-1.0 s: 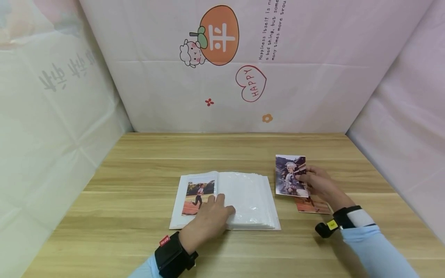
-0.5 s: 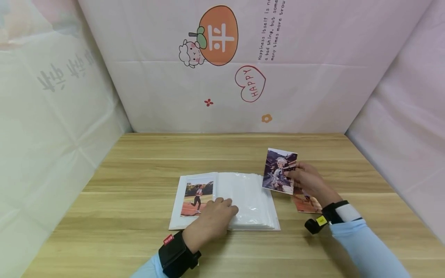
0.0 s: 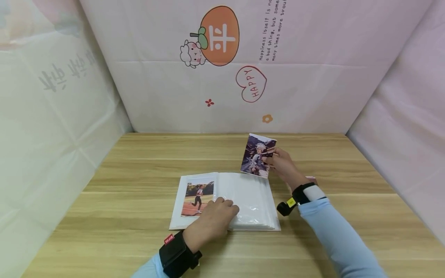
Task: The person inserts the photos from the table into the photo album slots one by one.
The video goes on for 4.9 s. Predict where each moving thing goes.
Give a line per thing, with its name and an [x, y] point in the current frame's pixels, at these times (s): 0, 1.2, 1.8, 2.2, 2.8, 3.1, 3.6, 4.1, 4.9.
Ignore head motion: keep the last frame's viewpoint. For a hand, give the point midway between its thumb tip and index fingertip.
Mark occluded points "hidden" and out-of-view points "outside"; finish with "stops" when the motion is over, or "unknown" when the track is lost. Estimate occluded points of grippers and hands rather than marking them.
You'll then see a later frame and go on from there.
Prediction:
photo of white-haired costumed figure: [259, 155] [228, 150] [236, 155] [239, 158] [238, 159] [238, 162] [239, 166] [238, 174] [237, 183]
right hand: [269, 155] [239, 150] [246, 154] [251, 153] [248, 151] [248, 154] [249, 157] [249, 163] [248, 168]

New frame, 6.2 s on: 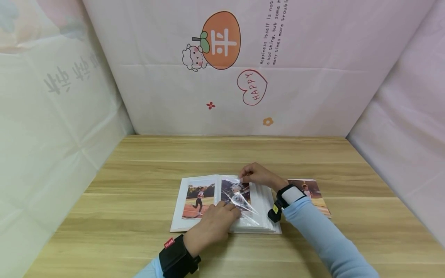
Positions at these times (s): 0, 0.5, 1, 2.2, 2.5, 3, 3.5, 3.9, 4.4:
photo of white-haired costumed figure: [236, 198] [235, 198] [235, 198] [235, 198] [235, 198] [235, 198] [235, 192] [232, 188] hidden
left hand: [237, 225] [236, 225] [238, 223] [239, 218] [249, 220] [259, 222] [253, 212] [245, 205] [215, 201]
right hand: [244, 180] [249, 177] [263, 193] [266, 208] [267, 208] unknown

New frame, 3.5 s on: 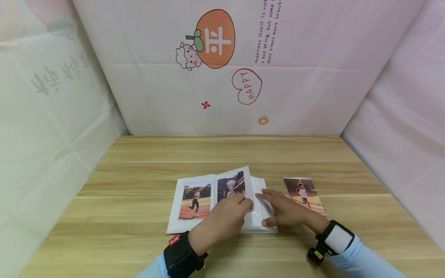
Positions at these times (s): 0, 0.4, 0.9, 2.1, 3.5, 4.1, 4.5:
left hand: [250, 212] [242, 205] [211, 202] [186, 222] stops

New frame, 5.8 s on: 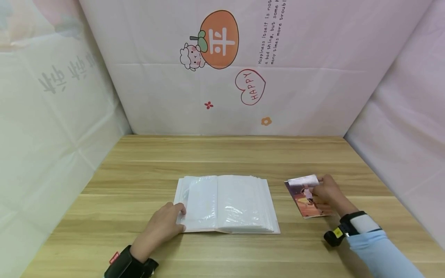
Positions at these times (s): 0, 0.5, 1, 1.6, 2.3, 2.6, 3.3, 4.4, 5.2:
orange-toned photo of running child in white shirt: [310, 195] [304, 187] [283, 178] [256, 169] [238, 167] [230, 163] [219, 157] [210, 154] [207, 154]
left hand: [189, 223] [188, 223] [187, 221] [192, 221] [199, 215] [200, 219] stops
right hand: [316, 187] [314, 172] [294, 163] [271, 157] [255, 155] [247, 151] [234, 148] [226, 145] [223, 146]

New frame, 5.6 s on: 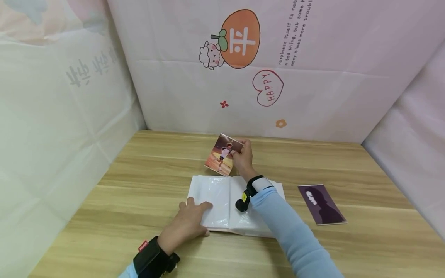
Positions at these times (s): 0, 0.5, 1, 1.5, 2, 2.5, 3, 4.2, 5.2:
orange-toned photo of running child in white shirt: [224, 155] [221, 157] [218, 159] [218, 160] [218, 166] [217, 171] [216, 175] [215, 190] [213, 200]
right hand: [240, 147] [237, 149] [231, 149] [230, 150] [229, 155] [229, 159] [228, 163] [226, 173] [225, 181]

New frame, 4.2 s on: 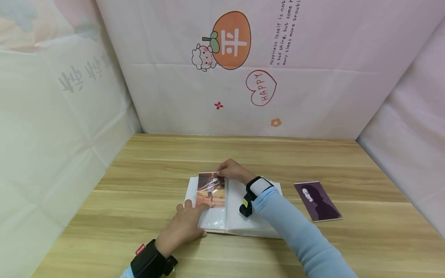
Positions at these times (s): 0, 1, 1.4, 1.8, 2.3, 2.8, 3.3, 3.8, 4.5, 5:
orange-toned photo of running child in white shirt: [211, 190] [209, 201] stops
left hand: [212, 221] [213, 222] [212, 223] [212, 222] [212, 222] [212, 222] [213, 222] [214, 222] [236, 222] [252, 225]
right hand: [222, 173] [220, 181] [220, 182] [222, 175] [236, 185] [258, 190] [262, 193] stops

